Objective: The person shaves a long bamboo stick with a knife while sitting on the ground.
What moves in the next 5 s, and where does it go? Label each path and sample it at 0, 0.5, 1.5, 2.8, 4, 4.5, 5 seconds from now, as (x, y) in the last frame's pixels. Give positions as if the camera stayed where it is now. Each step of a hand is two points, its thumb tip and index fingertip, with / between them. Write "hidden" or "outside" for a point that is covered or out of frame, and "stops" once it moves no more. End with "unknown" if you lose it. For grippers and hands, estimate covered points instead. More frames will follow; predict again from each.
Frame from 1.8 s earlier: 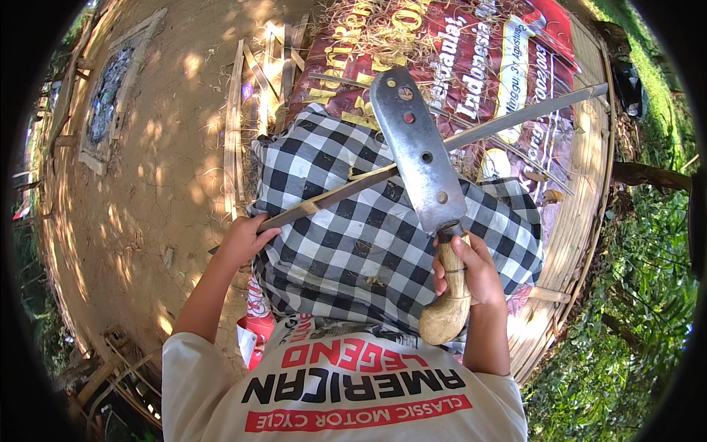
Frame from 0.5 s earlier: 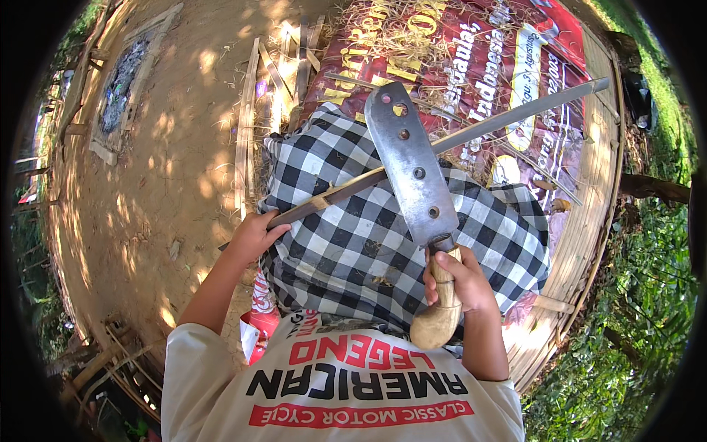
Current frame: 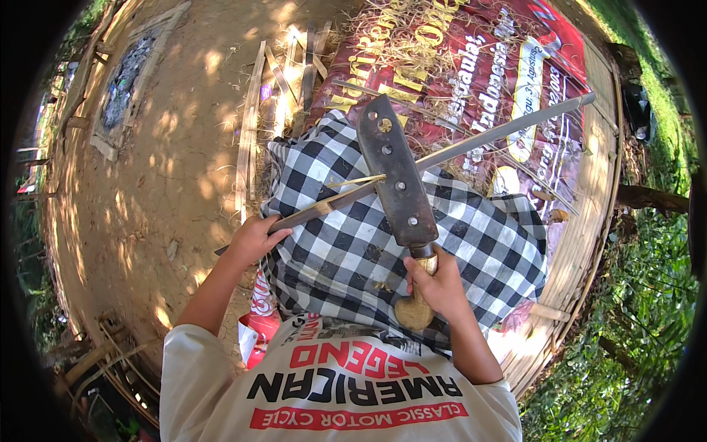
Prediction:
cleaver knife with wooden handle: (407, 208) (467, 189) (395, 216) (378, 222) (375, 227) (389, 217) (447, 202)
long bamboo stick: (392, 179) (404, 170) (398, 173) (388, 175) (385, 177) (396, 168) (405, 163)
right hand: (410, 259)/(413, 260) (447, 237)/(445, 244) (407, 268)/(408, 271) (389, 273)/(394, 271) (388, 278)/(393, 275) (389, 274)/(392, 271) (427, 262)/(434, 260)

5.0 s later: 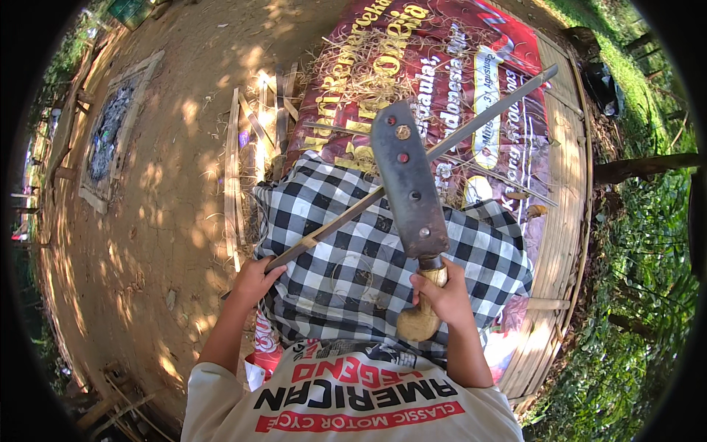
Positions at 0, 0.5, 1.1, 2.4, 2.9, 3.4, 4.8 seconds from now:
cleaver knife with wooden handle: (420, 221) (390, 220) (353, 213) (485, 214) (376, 202) (379, 213) (405, 149)
long bamboo stick: (380, 192) (347, 165) (248, 159) (390, 177) (381, 181) (366, 179) (371, 173)
left hand: (284, 267)/(276, 265) (276, 267)/(270, 269) (241, 284)/(243, 296) (278, 288)/(270, 294) (280, 293)/(273, 301) (283, 294)/(280, 296) (282, 291)/(272, 297)
right hand: (410, 278)/(417, 275) (372, 276)/(383, 258) (356, 261)/(365, 244) (485, 235)/(495, 215) (420, 213)/(422, 203) (410, 237)/(422, 217) (435, 192)/(447, 168)

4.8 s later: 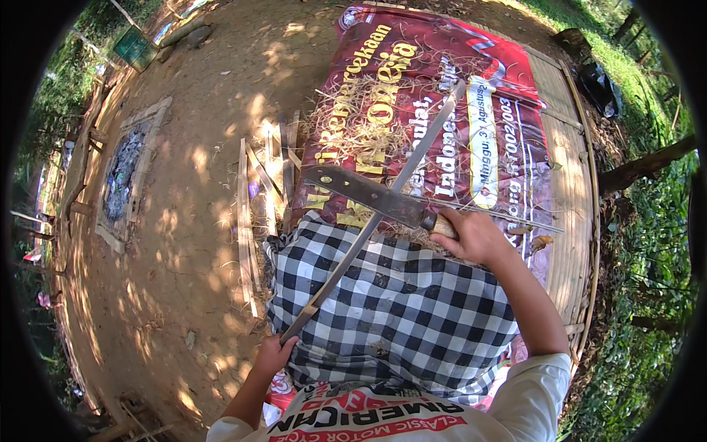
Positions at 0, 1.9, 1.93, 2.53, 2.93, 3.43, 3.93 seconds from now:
cleaver knife with wooden handle: (398, 206) (479, 148) (479, 146) (405, 233) (568, 143) (523, 183) (434, 188)
long bamboo stick: (373, 223) (392, 225) (392, 224) (392, 211) (376, 184) (370, 200) (366, 225)
right hand: (428, 245)/(440, 219) (496, 186)/(515, 177) (495, 186)/(514, 177) (434, 256)/(453, 233) (567, 171)/(576, 185) (519, 200)/(519, 209) (444, 243)/(451, 239)

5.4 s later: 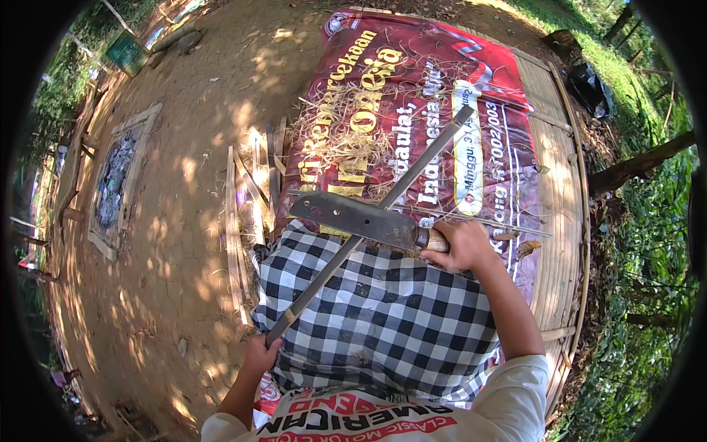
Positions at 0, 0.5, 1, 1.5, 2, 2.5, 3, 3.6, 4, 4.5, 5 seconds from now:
cleaver knife with wooden handle: (389, 227) (514, 164) (450, 188) (499, 179) (338, 259) (322, 278) (308, 300) (371, 240) (335, 265) (366, 223) (384, 207)
long bamboo stick: (365, 230) (378, 205) (381, 214) (380, 209) (360, 231) (341, 237) (337, 233) (342, 233) (347, 221) (349, 227) (360, 219)
right hand: (423, 255)/(440, 233) (516, 200)/(527, 203) (459, 224)/(474, 231) (484, 222)/(479, 230) (376, 299)/(391, 276) (351, 313)/(371, 294) (334, 322)/(356, 301) (394, 271)/(418, 255) (359, 294)/(383, 273) (387, 253)/(413, 236) (405, 235)/(431, 220)

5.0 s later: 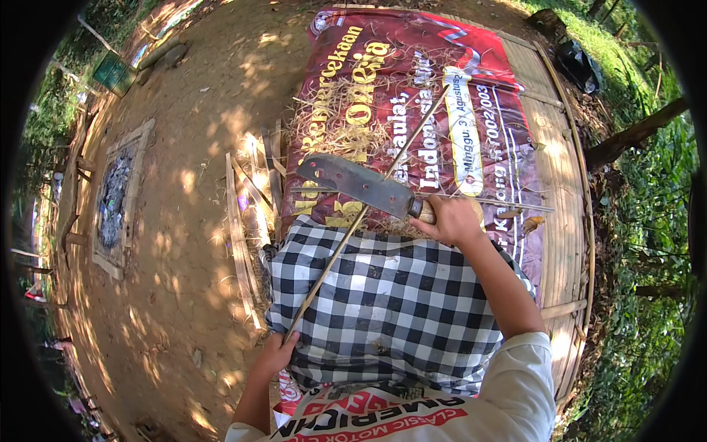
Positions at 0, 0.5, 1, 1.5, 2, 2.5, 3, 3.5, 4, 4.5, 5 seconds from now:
cleaver knife with wooden handle: (387, 196) (386, 193) (360, 239) (358, 245) (378, 206) (419, 182) (404, 189) (395, 195) (462, 150) (399, 199) (492, 140)
long bamboo stick: (363, 212) (363, 211) (366, 210) (365, 210) (368, 208) (369, 214) (360, 207) (359, 204) (378, 211) (368, 203) (379, 216)
left hand: (294, 335)/(289, 347) (292, 335)/(289, 342) (292, 335)/(289, 334) (294, 334)/(290, 332) (291, 333)/(288, 338) (293, 332)/(289, 333) (288, 330)/(287, 342) (289, 326)/(288, 338) stops
right hand: (410, 221)/(434, 205) (410, 218)/(434, 203) (386, 253)/(412, 231) (388, 261)/(413, 235) (403, 237)/(430, 222) (435, 211)/(460, 201) (428, 214)/(453, 202) (416, 228)/(441, 214) (475, 181)/(499, 181) (423, 232)/(446, 217) (496, 174)/(517, 176)

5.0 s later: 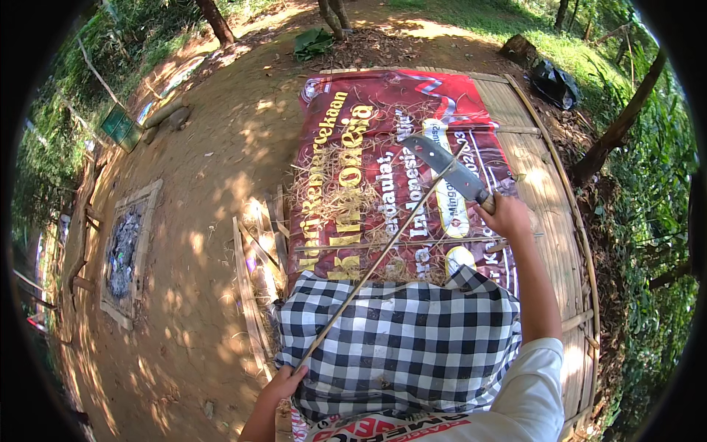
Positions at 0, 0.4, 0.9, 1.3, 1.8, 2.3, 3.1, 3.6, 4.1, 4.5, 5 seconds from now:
cleaver knife with wooden handle: (464, 181) (425, 204) (446, 185) (542, 213) (491, 205) (411, 242) (416, 248) (423, 261) (422, 254) (418, 262) (423, 261)
long bamboo stick: (374, 266) (365, 255) (360, 248) (366, 246) (356, 255) (356, 268) (366, 285) (368, 278) (371, 277) (374, 278) (378, 280)
left hand: (305, 368)/(296, 380) (301, 370)/(297, 378) (299, 368)/(298, 383) (302, 368)/(297, 382) (296, 367)/(295, 383) (291, 363)/(288, 381) (293, 364)/(282, 373) (297, 363)/(286, 374) (292, 364)/(282, 375) stops
right hand: (471, 212)/(492, 209) (443, 238)/(463, 229) (463, 212)/(486, 206) (536, 213)/(532, 226) (483, 229)/(485, 238) (420, 290)/(424, 289) (426, 279)/(426, 280) (421, 305)/(423, 302) (432, 305)/(432, 298) (427, 312)/(428, 304) (437, 309)/(437, 301)

